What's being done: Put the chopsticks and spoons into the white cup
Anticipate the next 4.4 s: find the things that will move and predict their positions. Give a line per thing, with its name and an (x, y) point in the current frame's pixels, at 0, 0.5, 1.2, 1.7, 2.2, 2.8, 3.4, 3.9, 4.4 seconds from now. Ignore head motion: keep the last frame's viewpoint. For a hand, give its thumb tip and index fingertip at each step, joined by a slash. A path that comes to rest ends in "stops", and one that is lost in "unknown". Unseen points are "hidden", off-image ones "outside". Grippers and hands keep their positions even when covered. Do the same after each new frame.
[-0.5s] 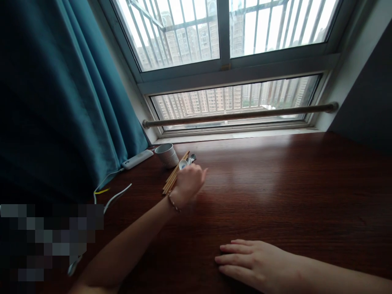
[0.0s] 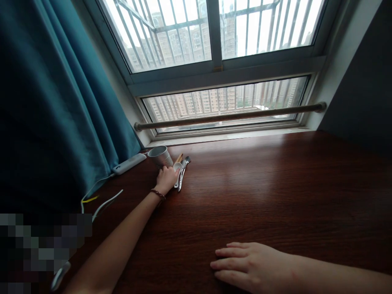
white ceramic spoon: (179, 171) (192, 176) (208, 185) (224, 190) (226, 200) (227, 198) (231, 209) (230, 197) (230, 197)
small metal spoon: hidden hidden (210, 167) (218, 171) stops
large metal spoon: (184, 171) (198, 172) (213, 174) (225, 175) (225, 167) (225, 168) (225, 170) (229, 177) (229, 177)
pair of wooden chopsticks: (178, 160) (191, 163) (204, 171) (213, 181) (213, 209) (202, 195) (203, 195) stops
pair of wooden chopsticks: (179, 160) (192, 163) (205, 171) (214, 202) (214, 208) (215, 203) (213, 205) stops
pair of wooden chopsticks: (181, 160) (193, 164) (201, 197) (216, 209) (217, 212) (223, 206) (221, 210) stops
left hand: (178, 172)/(172, 171) (193, 176)/(187, 174) (208, 184)/(203, 183) (219, 195)/(217, 194) (218, 192)/(222, 182) (223, 198)/(222, 181) (220, 201)/(223, 183) (166, 157)/(148, 150) (170, 155)/(162, 150)
right hand: (238, 293)/(216, 277) (236, 292)/(216, 277) (236, 291)/(215, 277) (236, 290)/(214, 276) (222, 202)/(216, 185) (226, 190)/(220, 183) (226, 197)/(218, 179) (225, 184)/(225, 169) (227, 182)/(226, 168)

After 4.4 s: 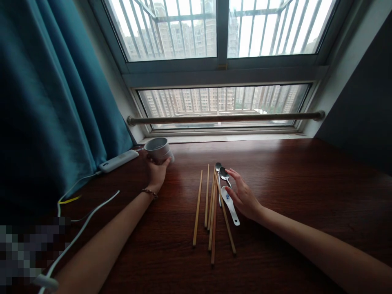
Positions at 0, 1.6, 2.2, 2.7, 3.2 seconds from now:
white cup: (159, 151) (261, 173) stops
pair of wooden chopsticks: (202, 203) (202, 203) (205, 203) (197, 203) (219, 192)
left hand: (166, 155)/(157, 149) (201, 190)/(196, 193) (212, 185)/(208, 182) (210, 185)/(206, 187) (224, 179)/(223, 184)
right hand: (228, 188)/(227, 172) (257, 182)/(264, 174) (278, 181)/(297, 162) (221, 177)/(222, 181) (217, 191)/(212, 197)

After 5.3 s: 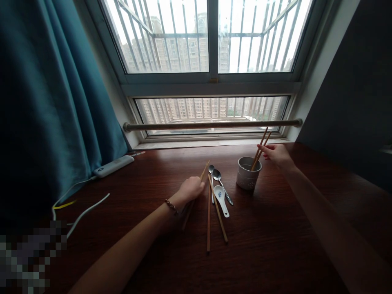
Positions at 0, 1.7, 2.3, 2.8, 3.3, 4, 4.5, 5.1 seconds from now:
pair of wooden chopsticks: (195, 196) (268, 150) stops
pair of wooden chopsticks: (214, 212) hidden (205, 211) (192, 205) (215, 193) (279, 139) (270, 151) (272, 152)
right hand: (257, 145)/(261, 148) (263, 145)/(266, 150) (264, 145)/(270, 153) (244, 162)/(251, 168) (220, 186)/(216, 180) (279, 134)/(282, 132) (262, 151)/(268, 156) (240, 189)/(250, 194)

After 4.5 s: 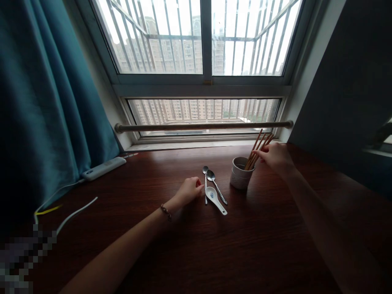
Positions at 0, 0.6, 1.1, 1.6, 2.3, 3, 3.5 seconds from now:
white ceramic spoon: (215, 199) (215, 198) (205, 184) (203, 182) (244, 164) (243, 164) hidden
small metal spoon: (205, 182) (205, 182) (205, 182) (205, 182) (205, 182) (204, 177) (195, 182)
left hand: (205, 185)/(202, 188) (220, 214)/(225, 210) (215, 196)/(219, 192) (216, 194)/(217, 187) (206, 191)/(200, 192) (205, 197)/(207, 199) (203, 201)/(204, 204)
right hand: (253, 152)/(259, 157) (232, 189)/(241, 193) (217, 194)/(218, 192) (218, 188)/(219, 195) (249, 156)/(251, 159) (246, 156)/(249, 159) (227, 171)/(231, 176)

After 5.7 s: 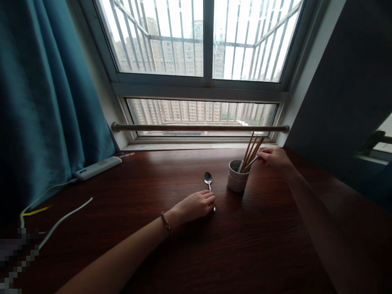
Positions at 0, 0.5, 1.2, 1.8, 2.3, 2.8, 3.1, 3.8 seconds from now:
white cup: (238, 176) (238, 176) (238, 176) (238, 176) (238, 176) (238, 176) (246, 175) (262, 174)
white ceramic spoon: (240, 167) (240, 167) (240, 167) (240, 167) (240, 167) (240, 167) (240, 167) (263, 164)
large metal spoon: (210, 188) (206, 186) (210, 185) (244, 154) (250, 162) (249, 168) hidden hidden
pair of wooden chopsticks: (249, 150) (249, 150) (249, 150) (249, 150) (249, 150) (249, 150) (249, 150) (274, 147)
pair of wooden chopsticks: (254, 153) (254, 153) (254, 153) (254, 153) (254, 153) (254, 153) (254, 153) (279, 151)
pair of wooden chopsticks: (255, 154) (255, 154) (255, 154) (255, 154) (255, 154) (255, 154) (255, 154) (282, 151)
left hand: (211, 203)/(212, 205) (211, 205)/(212, 206) (210, 193)/(215, 193) (217, 194)/(217, 177) (220, 203)/(223, 202) (218, 203)/(221, 202) (217, 202)/(220, 202) (224, 223)/(226, 219)
right hand: (257, 153)/(258, 159) (252, 155)/(255, 163) (228, 193)/(226, 184) (260, 147)/(266, 148) (252, 156)/(256, 158) (246, 169)/(258, 174) unknown

